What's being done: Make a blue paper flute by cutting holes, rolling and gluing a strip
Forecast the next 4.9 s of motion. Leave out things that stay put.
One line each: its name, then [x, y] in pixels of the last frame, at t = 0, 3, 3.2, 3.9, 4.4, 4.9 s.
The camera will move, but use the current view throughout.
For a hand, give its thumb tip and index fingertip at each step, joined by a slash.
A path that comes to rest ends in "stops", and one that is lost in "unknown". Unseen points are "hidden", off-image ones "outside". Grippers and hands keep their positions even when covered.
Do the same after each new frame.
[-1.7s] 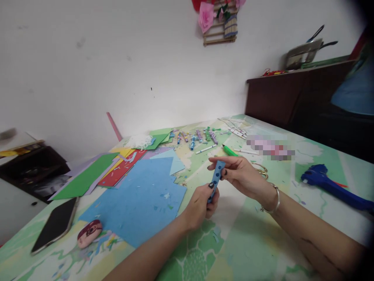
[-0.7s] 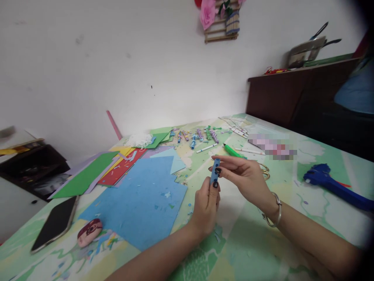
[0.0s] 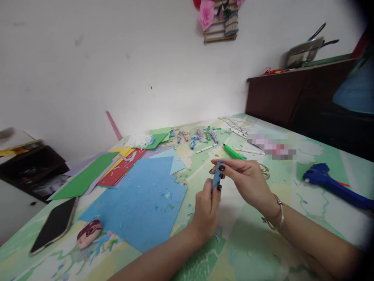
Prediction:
blue paper flute with holes: [217, 181] [189, 178] [190, 178] [186, 179] [191, 181] [189, 182]
left hand: [218, 186]/[218, 195] [188, 166]/[191, 175] [189, 165]/[192, 176] [182, 165]/[189, 177] [188, 167]/[195, 181] [185, 166]/[191, 183]

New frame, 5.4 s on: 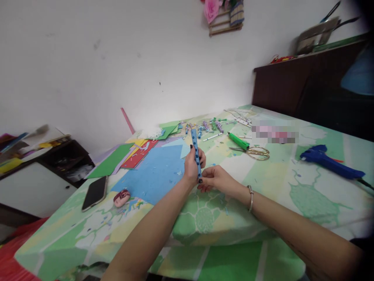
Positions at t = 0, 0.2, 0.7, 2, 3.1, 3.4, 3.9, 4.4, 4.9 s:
blue paper flute with holes: [197, 156] [194, 156] [188, 152] [192, 145] [189, 147] [189, 148] [189, 149] [189, 147] [194, 147]
left hand: [193, 144]/[199, 157] [190, 143]/[197, 155] [182, 142]/[190, 152] [202, 154]/[201, 152] [192, 143]/[194, 143] [189, 142]/[192, 142] [186, 139]/[188, 140] [186, 139]/[184, 138] [197, 147]/[197, 145]
right hand: [197, 179]/[201, 184] [199, 175]/[198, 182] [199, 178]/[198, 177] [204, 169]/[205, 169] [201, 171]/[204, 173] [200, 171]/[202, 173] [199, 173]/[201, 174] [201, 170]/[203, 173] [209, 169]/[207, 172]

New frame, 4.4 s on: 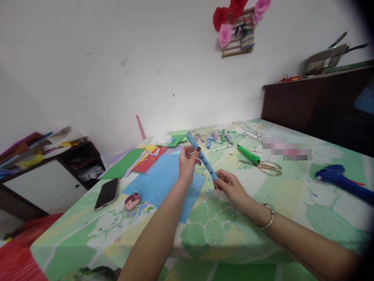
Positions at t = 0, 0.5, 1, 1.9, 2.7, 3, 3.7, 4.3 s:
blue paper flute with holes: [202, 157] [206, 157] [203, 160] [226, 163] [233, 166] stops
left hand: [200, 148]/[197, 148] [210, 157]/[209, 155] [201, 154]/[207, 157] [232, 165]/[229, 170] unknown
right hand: [213, 180]/[215, 183] [220, 180]/[218, 182] [216, 185]/[214, 189] [226, 153]/[223, 146] [235, 153]/[230, 142] [236, 153]/[232, 141] [232, 160]/[230, 140] [233, 159]/[229, 142]

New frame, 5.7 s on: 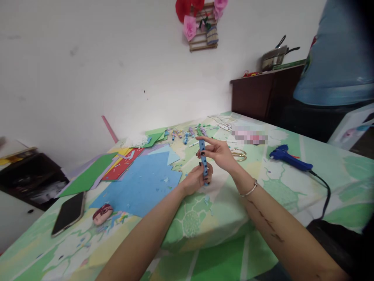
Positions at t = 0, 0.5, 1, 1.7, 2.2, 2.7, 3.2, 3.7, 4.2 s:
left hand: [204, 162]/[211, 171] [205, 164]/[207, 178] [208, 166]/[207, 181] [208, 166]/[210, 172] [208, 167]/[210, 172] [208, 164]/[209, 174] [208, 165]/[209, 176] [210, 167]/[209, 177] [205, 164]/[204, 175]
right hand: [202, 153]/[197, 137] [203, 149]/[197, 139] [206, 147]/[202, 144] [207, 144]/[203, 137] [204, 150]/[202, 140] [203, 149]/[203, 137] [203, 148]/[203, 137] [203, 149]/[202, 138] [200, 157]/[198, 137]

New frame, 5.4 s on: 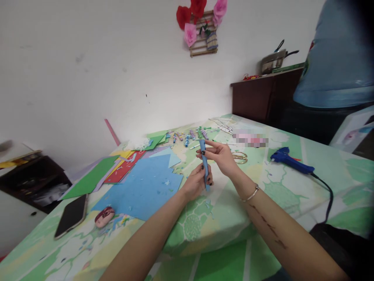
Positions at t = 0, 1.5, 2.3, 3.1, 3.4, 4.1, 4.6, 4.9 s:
left hand: [208, 167]/[209, 171] [209, 174]/[212, 174] [208, 170]/[209, 172] [203, 172]/[206, 171] [204, 172]/[206, 171] [204, 167]/[208, 166] [203, 166]/[207, 167] [204, 165]/[200, 163]
right hand: [204, 152]/[202, 140] [204, 153]/[201, 142] [203, 151]/[203, 142] [202, 155]/[202, 159] [201, 155]/[202, 159] [204, 152]/[202, 154] stops

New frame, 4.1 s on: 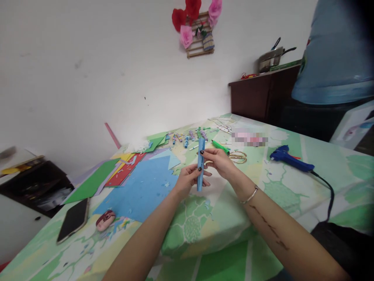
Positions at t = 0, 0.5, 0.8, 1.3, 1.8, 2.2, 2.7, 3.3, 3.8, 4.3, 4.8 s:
left hand: [202, 168]/[207, 167] [201, 167]/[206, 168] [202, 166]/[199, 164] [196, 165]/[201, 169] [202, 168]/[205, 168] [201, 169]/[205, 165] [204, 173]/[206, 158] [206, 170]/[208, 160] [207, 170]/[210, 166] [209, 172]/[211, 173] [206, 174]/[208, 174]
right hand: [202, 153]/[200, 155] [202, 155]/[200, 156] [200, 156]/[199, 155] [199, 156]/[201, 150] [201, 153]/[202, 148] [207, 153]/[204, 146] unknown

